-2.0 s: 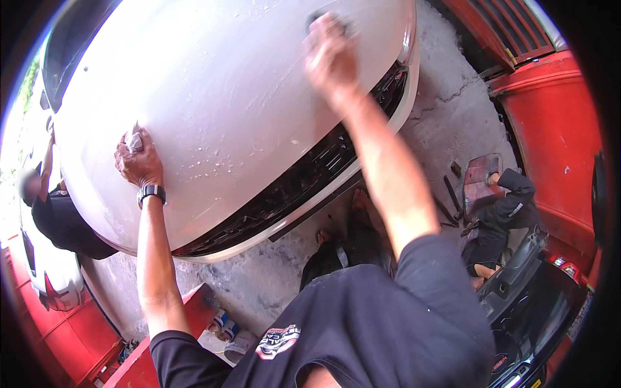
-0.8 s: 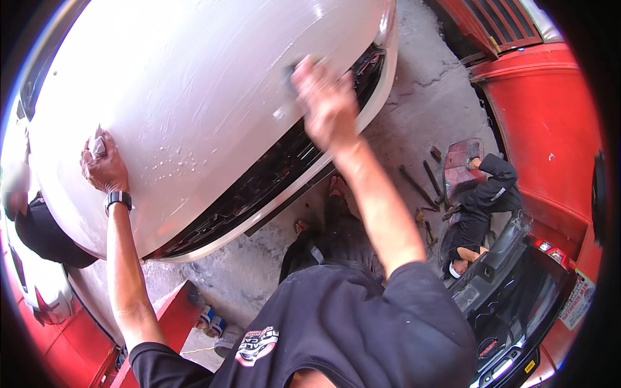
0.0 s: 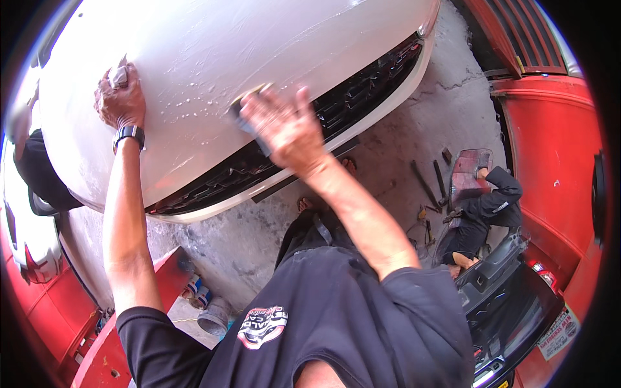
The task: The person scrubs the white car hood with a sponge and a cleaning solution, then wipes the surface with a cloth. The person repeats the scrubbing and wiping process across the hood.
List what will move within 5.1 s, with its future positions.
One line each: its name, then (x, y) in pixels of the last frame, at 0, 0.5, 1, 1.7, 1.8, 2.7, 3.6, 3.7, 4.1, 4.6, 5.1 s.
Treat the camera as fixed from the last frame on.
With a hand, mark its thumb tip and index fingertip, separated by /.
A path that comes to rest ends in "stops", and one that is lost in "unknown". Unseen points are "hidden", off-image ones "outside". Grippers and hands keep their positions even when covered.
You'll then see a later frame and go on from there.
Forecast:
dark scrubbing sponge block: (251, 110) (330, 54) (376, 34) (323, 64) (365, 45) (385, 9) outside outside (251, 87) (479, 127) (497, 81)
crumpled white cloth: (119, 76) (118, 70) (123, 63) (118, 69) (119, 69) (119, 76) (119, 80) (122, 79) (124, 74) (300, 22) outside
left hand: (133, 63)/(110, 69) (132, 60)/(110, 66) (137, 53)/(113, 59) (132, 61)/(110, 65) (133, 59)/(112, 64) (130, 64)/(109, 68) (128, 69)/(111, 73) (132, 66)/(115, 70) (135, 63)/(120, 66) (310, 33)/(306, 4) outside
right hand: (265, 126)/(248, 107) (331, 72)/(331, 47) (368, 47)/(372, 27) (314, 88)/(316, 62) (339, 69)/(343, 47) (371, 23)/(377, 2) outside outside (261, 115)/(242, 84) (480, 129)/(477, 117) (501, 81)/(493, 77)

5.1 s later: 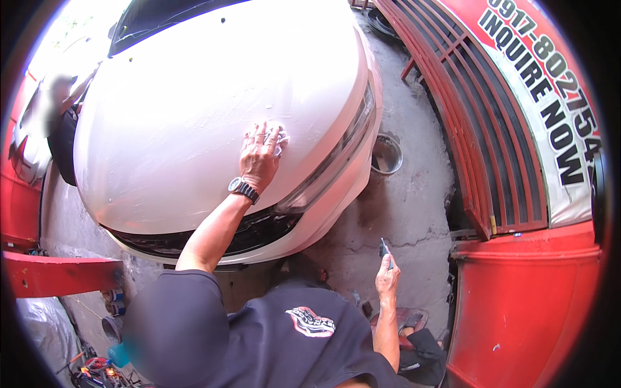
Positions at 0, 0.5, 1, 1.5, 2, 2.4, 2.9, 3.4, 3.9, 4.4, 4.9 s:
dark scrubbing sponge block: (385, 251) (422, 208) (433, 155) (419, 97) (392, 65) (358, 40) (359, 39) (360, 38) (360, 38) (406, 127) (375, 163)
crumpled white cloth: (272, 140) (280, 126) (376, 109) (411, 99) (393, 77) (316, 121) (310, 119) (304, 117) (316, 122) (405, 144) (402, 115)
left hand: (276, 146)/(277, 127) (288, 128)/(283, 115) (377, 109)/(372, 101) (420, 94)/(411, 93) (403, 78)/(387, 70) (318, 120)/(300, 121) (324, 113)/(305, 120) (329, 111)/(309, 119) (320, 120)/(306, 123) (406, 139)/(401, 142) (375, 164)/(370, 162)
right hand: (387, 253)/(385, 247) (423, 205)/(421, 208) (440, 146)/(435, 153) (417, 92)/(417, 89) (394, 57)/(386, 61) (362, 46)/(357, 37) (368, 47)/(363, 38) (368, 47)/(363, 39) (364, 43)/(358, 36) (405, 123)/(400, 125) (374, 162)/(374, 159)

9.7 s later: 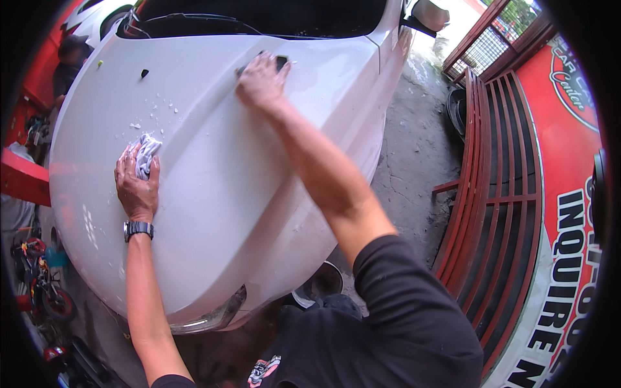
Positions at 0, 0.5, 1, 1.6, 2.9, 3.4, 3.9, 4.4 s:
dark scrubbing sponge block: (266, 65) (267, 66) (299, 45) (282, 39) (281, 51) (277, 48) (299, 47) (295, 43)
right hand: (240, 71)/(260, 55) (252, 67)/(269, 49) (268, 50)/(288, 38) (267, 41)/(274, 31) (256, 60)/(265, 45) (255, 55)/(265, 40) (269, 48)/(288, 37) (279, 45)/(281, 36)

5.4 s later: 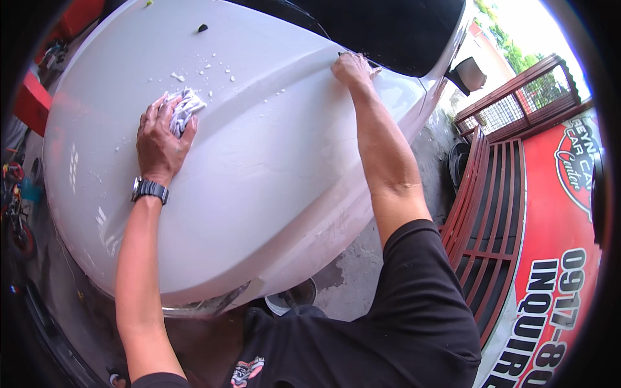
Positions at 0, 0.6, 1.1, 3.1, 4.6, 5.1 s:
dark scrubbing sponge block: (357, 62) (254, 111) (269, 91) (336, 56) (328, 73) (323, 79)
crumpled white cloth: (183, 109) (168, 114) (171, 113) (175, 111) (182, 108) (187, 106)
left hand: (186, 118)/(175, 98) (177, 118)/(163, 100) (178, 121)/(163, 102) (185, 118)/(171, 99) stops
right hand: (333, 65)/(341, 57) (245, 117)/(258, 89) (266, 98)/(268, 77) (321, 56)/(329, 47) (307, 73)/(326, 62) (289, 82)/(307, 67)

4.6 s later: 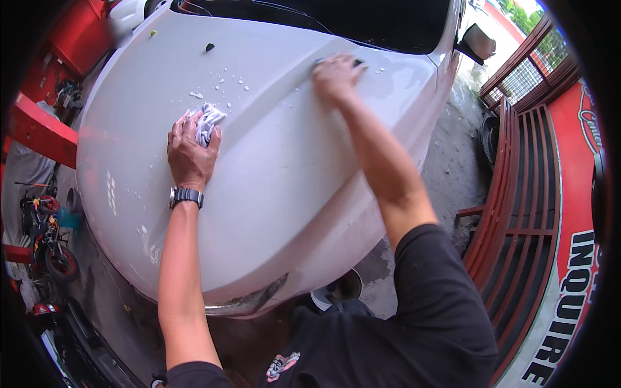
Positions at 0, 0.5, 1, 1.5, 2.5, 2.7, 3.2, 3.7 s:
dark scrubbing sponge block: (341, 66) (336, 73) (312, 85) (372, 64) (314, 80) (314, 78) (221, 251) (136, 272)
crumpled white cloth: (207, 122) (211, 119) (202, 124) (205, 116) (123, 251) (152, 262) (128, 271) (159, 294)
left hand: (214, 129)/(199, 113) (213, 127)/(197, 112) (209, 129)/(196, 112) (219, 115)/(209, 100) (127, 256)/(119, 253) (161, 261)/(151, 259) (136, 271)/(125, 267) (163, 293)/(154, 293)
right hand: (320, 70)/(336, 56) (304, 81)/(318, 64) (291, 97)/(302, 74) (356, 69)/(359, 52) (299, 85)/(304, 78) (300, 79)/(305, 72) (241, 266)/(214, 259) (148, 278)/(133, 277)

